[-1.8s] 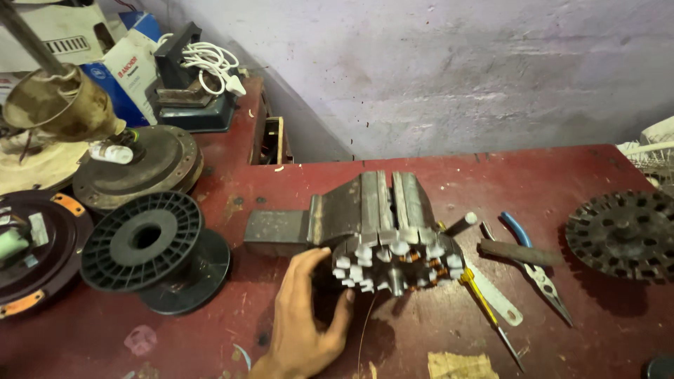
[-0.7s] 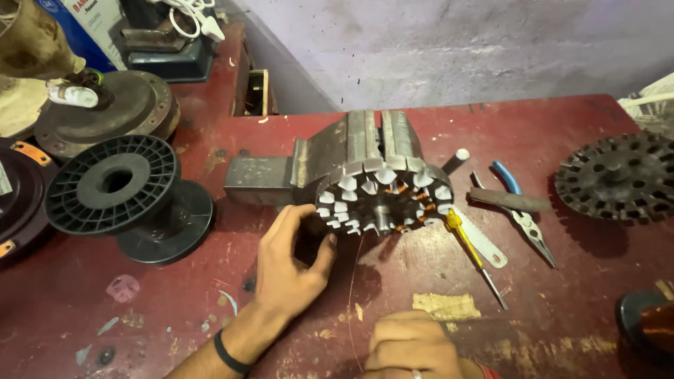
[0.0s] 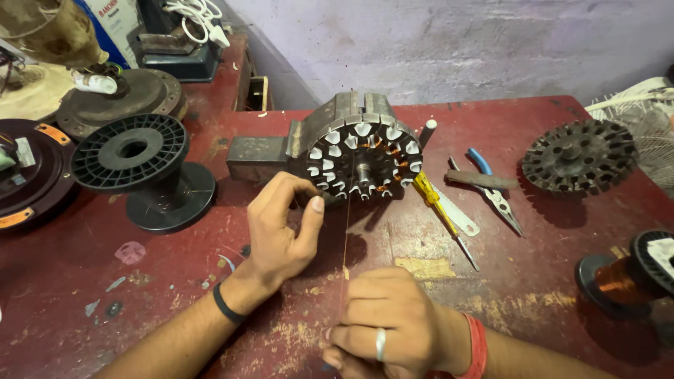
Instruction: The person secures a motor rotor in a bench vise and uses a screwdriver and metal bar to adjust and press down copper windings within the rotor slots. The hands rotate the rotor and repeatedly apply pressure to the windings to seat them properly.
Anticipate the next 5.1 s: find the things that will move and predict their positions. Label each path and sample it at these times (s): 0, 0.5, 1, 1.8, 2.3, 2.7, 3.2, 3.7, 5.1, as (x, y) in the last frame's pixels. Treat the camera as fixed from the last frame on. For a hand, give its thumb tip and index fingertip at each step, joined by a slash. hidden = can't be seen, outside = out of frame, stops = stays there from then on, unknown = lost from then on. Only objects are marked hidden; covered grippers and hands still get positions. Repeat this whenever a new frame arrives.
thin copper wire strand: (347, 237) (339, 244) (349, 227) (387, 237) (356, 152) (345, 154) (359, 149) (356, 123) (361, 129)
left hand: (317, 196)/(311, 195) (342, 220)/(356, 228) (339, 231)/(347, 222) (383, 284)/(395, 273) (355, 140)/(356, 169) (305, 171)/(311, 169) (344, 155)/(343, 160) (349, 118)/(342, 157) (350, 141)/(359, 121)
right hand: (322, 346)/(338, 338) (325, 366)/(346, 352) (367, 243)/(365, 231) (371, 165)/(357, 152) (371, 169)/(359, 151) (379, 171)/(365, 159) (384, 174)/(370, 163) (388, 142)/(371, 128) (375, 130)/(369, 124)

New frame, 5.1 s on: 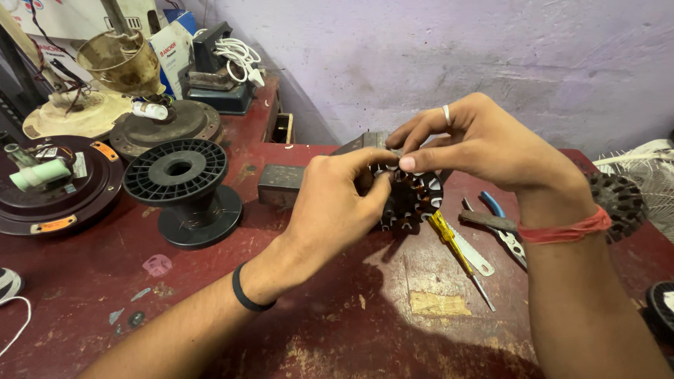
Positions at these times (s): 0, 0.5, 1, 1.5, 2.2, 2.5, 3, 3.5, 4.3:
thin copper wire strand: (396, 163) (397, 161) (393, 160) (387, 166) (383, 193) (389, 208) (399, 235) (402, 265) (384, 206)
left hand: (386, 174)/(395, 156) (393, 180)/(392, 172) (390, 206)/(359, 229) (381, 202)/(347, 230) (390, 228)/(370, 245) (407, 235)/(373, 259) (413, 254)/(368, 279) (418, 341)/(397, 349) (385, 214)/(374, 216)
right hand: (410, 165)/(403, 159) (406, 150)/(402, 147) (401, 145)/(398, 136) (405, 152)/(390, 148) (401, 180)/(391, 152) (397, 187)/(391, 155) (389, 190)/(389, 160) (393, 189)/(398, 155) (406, 193)/(401, 159)

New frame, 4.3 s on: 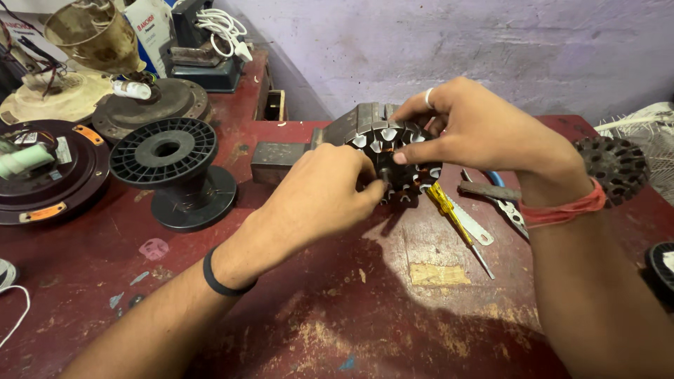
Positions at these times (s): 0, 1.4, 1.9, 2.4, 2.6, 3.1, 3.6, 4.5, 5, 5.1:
thin copper wire strand: (379, 174) (400, 189) (384, 144) (394, 142) (394, 136) (390, 133) (379, 149) (380, 180) (383, 185) (383, 185)
left hand: (381, 182)/(369, 185) (407, 217)/(379, 237) (383, 133)/(368, 157) (382, 150)/(375, 163) (382, 149)/(375, 161) (379, 150)/(361, 175) (369, 169)/(357, 185) (368, 213)/(374, 232) (373, 222)/(373, 241) (375, 224)/(372, 242)
right hand: (402, 159)/(397, 125) (409, 152)/(403, 138) (415, 157)/(408, 146) (419, 130)/(409, 123) (411, 109)/(407, 107) (409, 108)/(400, 100) (398, 128)/(381, 116) (400, 165)/(382, 132) (395, 156)/(378, 109) (393, 151)/(382, 110)

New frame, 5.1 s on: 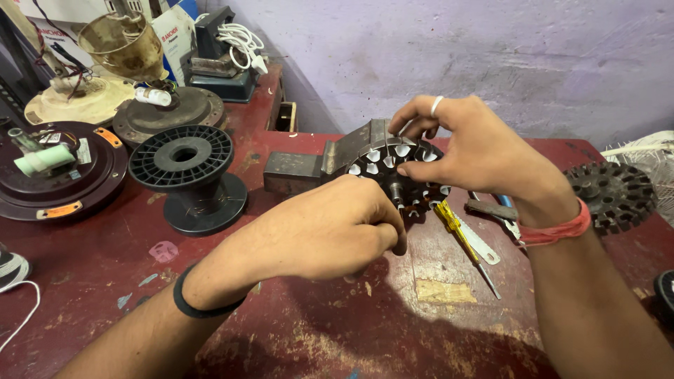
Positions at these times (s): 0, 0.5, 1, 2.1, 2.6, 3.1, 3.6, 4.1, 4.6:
thin copper wire strand: (395, 200) (397, 203) (400, 192) (401, 160) (394, 158) (395, 150) (392, 162) (393, 179) (398, 193)
left hand: (387, 237)/(382, 255) (383, 243)/(394, 254) (399, 209)/(391, 228) (395, 164)/(378, 181) (389, 159)/(381, 175) (392, 148)/(387, 195) (388, 164)/(376, 199) (395, 189)/(373, 218) (406, 201)/(393, 232)
right hand: (404, 168)/(394, 128) (404, 171)/(399, 133) (412, 178)/(401, 163) (422, 155)/(409, 135) (419, 166)/(412, 141) (416, 168)/(405, 137) (410, 173)/(397, 144) (411, 177)/(402, 146) (408, 174)/(401, 150)

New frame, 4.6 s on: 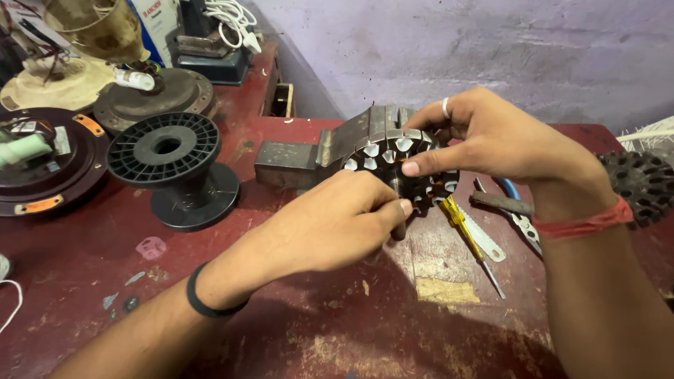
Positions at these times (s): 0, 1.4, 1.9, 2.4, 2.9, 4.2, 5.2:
thin copper wire strand: (400, 195) (391, 172) hidden hidden hidden hidden hidden
metal vise handle bar: hidden hidden (480, 133) (480, 133) (476, 148) (497, 135) (491, 131)
left hand: (410, 205)/(394, 237) (386, 207)/(360, 210) (364, 120)/(358, 98) (357, 175)/(348, 129) (368, 180)/(355, 134) (384, 186)/(363, 149) (380, 144)/(369, 142)
right hand: (412, 171)/(404, 144) (410, 127)/(418, 80) (412, 166)/(435, 128) (494, 172)/(504, 148) (459, 171)/(458, 151) (471, 142)/(483, 114) (455, 121)/(475, 119)

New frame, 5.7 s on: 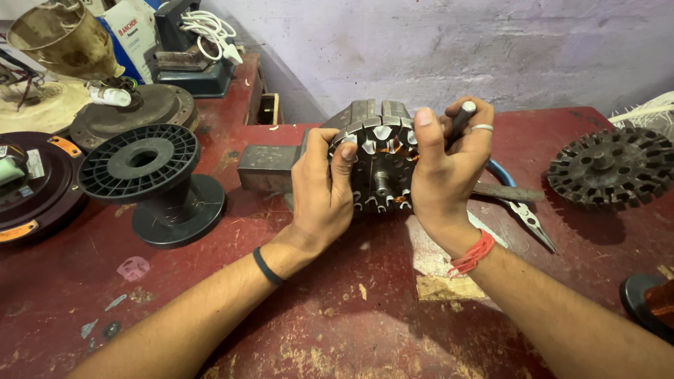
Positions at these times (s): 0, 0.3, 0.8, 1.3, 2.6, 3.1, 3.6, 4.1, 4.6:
metal vise handle bar: (461, 119) (462, 117) (457, 118) (461, 117) (459, 139) (461, 142) (460, 141) (465, 152) (473, 143)
left hand: (350, 142)/(342, 143) (354, 134)/(349, 140) (374, 137)/(367, 135) (377, 135)/(366, 133) (376, 134)/(360, 142) (373, 135)/(360, 142) (373, 134)/(358, 142) (372, 136)/(355, 145) (375, 136)/(352, 142)
right hand: (425, 112)/(449, 113) (425, 109)/(445, 115) (419, 104)/(447, 104) (416, 102)/(448, 109) (409, 174)/(449, 125) (434, 184)/(448, 124) (415, 201)/(453, 126) (418, 200)/(455, 135) (454, 127)/(454, 139)

